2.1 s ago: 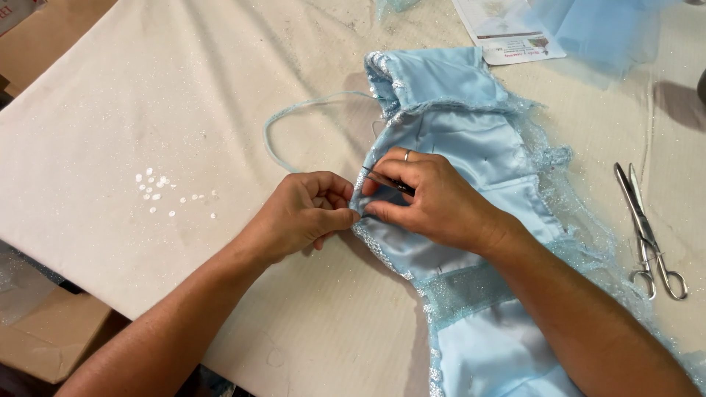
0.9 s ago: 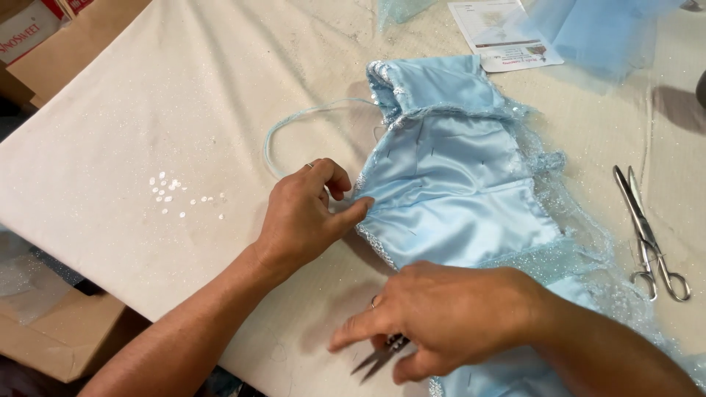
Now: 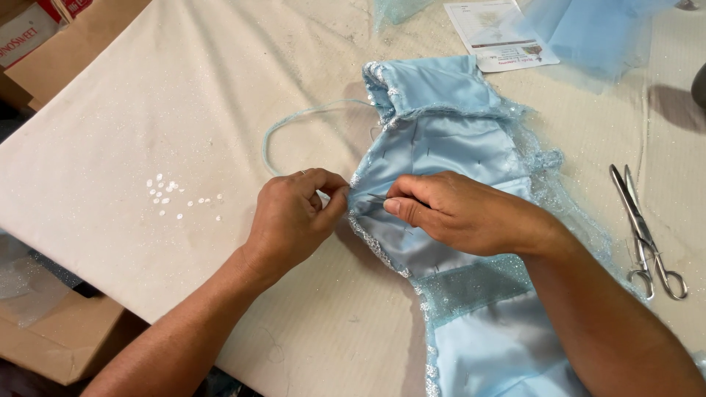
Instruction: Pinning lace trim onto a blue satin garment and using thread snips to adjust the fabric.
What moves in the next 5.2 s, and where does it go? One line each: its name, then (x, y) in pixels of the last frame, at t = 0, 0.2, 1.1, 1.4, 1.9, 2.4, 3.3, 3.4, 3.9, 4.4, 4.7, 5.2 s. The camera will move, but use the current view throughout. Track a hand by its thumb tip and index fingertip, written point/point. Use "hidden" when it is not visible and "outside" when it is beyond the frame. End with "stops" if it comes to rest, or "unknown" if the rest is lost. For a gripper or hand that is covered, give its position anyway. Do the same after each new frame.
black thread snips: (381, 200) (375, 204) (401, 221) (402, 219) (401, 220) (394, 224) (392, 221) (391, 220) (394, 214) (410, 207) stops
left hand: (338, 195)/(347, 196) (338, 193)/(343, 189) (338, 198)/(343, 197) (340, 198)/(342, 200) (342, 202)/(342, 204) (337, 199)/(341, 197) (337, 206)/(340, 200) (337, 206)/(340, 199) (325, 198)/(332, 193) (170, 213)/(152, 226) (169, 200)/(169, 204) (181, 181)/(153, 195)
right hand: (386, 202)/(413, 225) (386, 205)/(402, 232) (370, 200)/(376, 231) (372, 195)/(378, 227) (371, 198)/(377, 228) (364, 200)/(371, 229) (360, 198)/(369, 224) (361, 198)/(370, 224) (369, 190)/(375, 219) (380, 182)/(392, 217) (383, 181)/(395, 219) (381, 183)/(400, 217)

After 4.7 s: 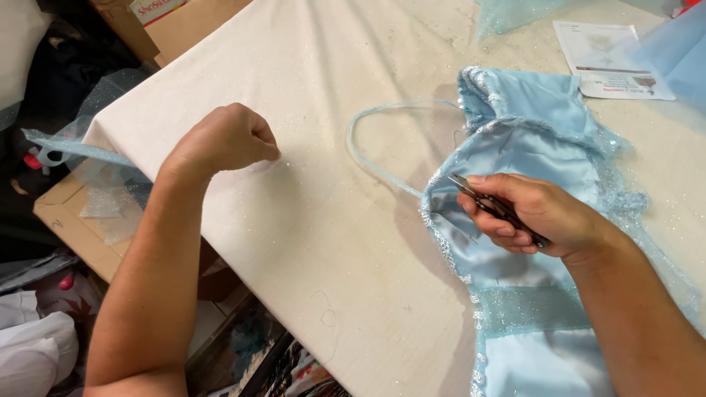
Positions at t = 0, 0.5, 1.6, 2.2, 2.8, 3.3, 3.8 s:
black thread snips: (498, 210) (500, 207) (473, 230) (465, 233) (483, 221) (455, 260) (458, 243)
left hand: (271, 156)/(269, 159) (283, 141)/(260, 148) (420, 204)/(416, 207) (411, 197)/(407, 199) (417, 201)/(416, 204) (416, 203)/(408, 209) (413, 203)/(406, 210)
right hand: (471, 178)/(475, 216) (471, 178)/(483, 215) (445, 204)/(449, 236) (437, 208)/(443, 237) (460, 183)/(452, 220) (433, 227)/(421, 262) (437, 208)/(429, 248)

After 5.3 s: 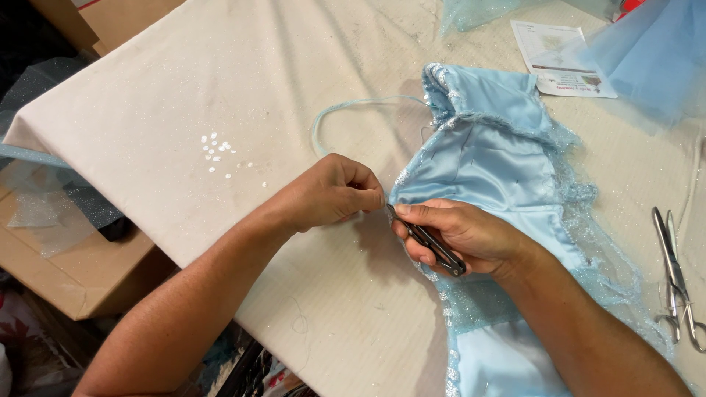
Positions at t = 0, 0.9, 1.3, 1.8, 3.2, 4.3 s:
black thread snips: (427, 239) (449, 226) (469, 214) (480, 205) (434, 227) (431, 228)
left hand: (379, 206)/(375, 212) (262, 164)/(265, 173) (199, 142)/(200, 143) (384, 185)/(371, 193) (388, 198)/(381, 199) (391, 199)/(379, 200)
right hand: (400, 207)/(401, 237) (423, 185)/(421, 222) (443, 170)/(436, 211) (456, 161)/(448, 203) (409, 192)/(408, 225) (404, 194)/(404, 224)

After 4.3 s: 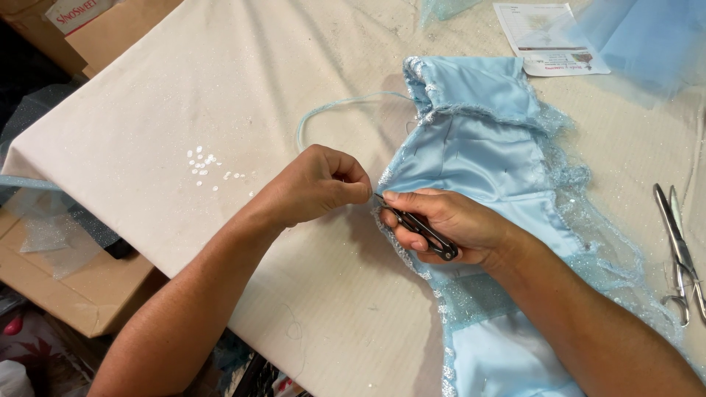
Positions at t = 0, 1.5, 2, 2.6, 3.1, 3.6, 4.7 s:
black thread snips: (417, 226) (472, 187) (482, 183) (482, 182) (478, 185) (471, 193) (432, 201)
left hand: (375, 200)/(363, 202) (148, 149)/(191, 154) (204, 138)/(185, 152) (327, 175)/(328, 177) (383, 198)/(369, 205) (388, 214)/(397, 209) (389, 220)/(380, 198)
right hand: (387, 194)/(390, 224) (446, 142)/(440, 189) (456, 135)/(449, 186) (455, 136)/(450, 185) (452, 138)/(443, 185) (446, 146)/(437, 193) (422, 211)/(397, 211)

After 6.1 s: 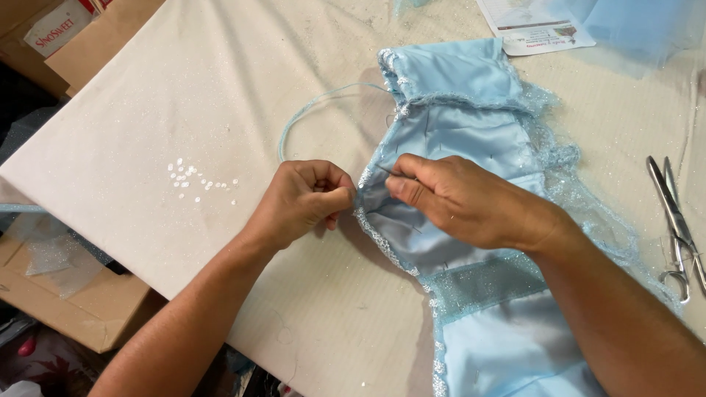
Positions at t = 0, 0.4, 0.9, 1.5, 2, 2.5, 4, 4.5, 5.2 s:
black thread snips: (394, 174) (387, 194) (393, 197) (381, 195) (374, 193) (371, 192) (417, 154) (400, 171) (375, 181)
left hand: (353, 201)/(350, 200) (348, 200)/(348, 197) (341, 197)/(343, 201) (340, 195)/(344, 200) (342, 195)/(345, 198) (336, 186)/(337, 188) (346, 184)/(357, 191) (350, 179)/(349, 179) (348, 186)/(347, 187)
right hand: (399, 180)/(406, 208) (380, 199)/(395, 204) (384, 205)/(416, 210) (377, 202)/(408, 208) (375, 201)/(406, 207) (378, 194)/(407, 203) (409, 160)/(428, 175) (395, 178)/(411, 183) (381, 188)/(412, 207)

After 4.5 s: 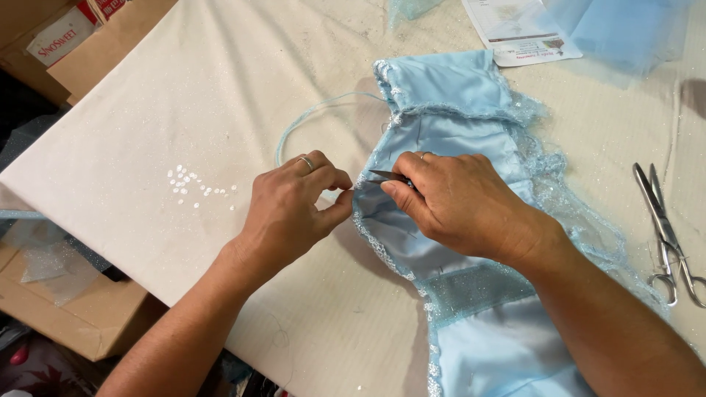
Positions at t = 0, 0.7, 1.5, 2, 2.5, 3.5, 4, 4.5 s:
black thread snips: (395, 179) (371, 188) (394, 213) (396, 212) (366, 192) (376, 186) (364, 198) (362, 196)
blue satin garment with lace trim: (478, 218) (477, 221) (469, 219) (469, 219) (466, 221) (463, 224) stops
left hand: (346, 186)/(346, 187) (345, 193)/(343, 194) (344, 187)/(348, 188) (343, 185)/(346, 187) (340, 195)/(343, 189) (338, 200)/(332, 196) stops
right hand: (390, 186)/(406, 191) (376, 195)/(407, 214) (371, 190)/(372, 218) (376, 190)/(378, 228) (368, 198)/(379, 199) (379, 195)/(392, 198) (363, 205)/(381, 205) (360, 204)/(379, 205)

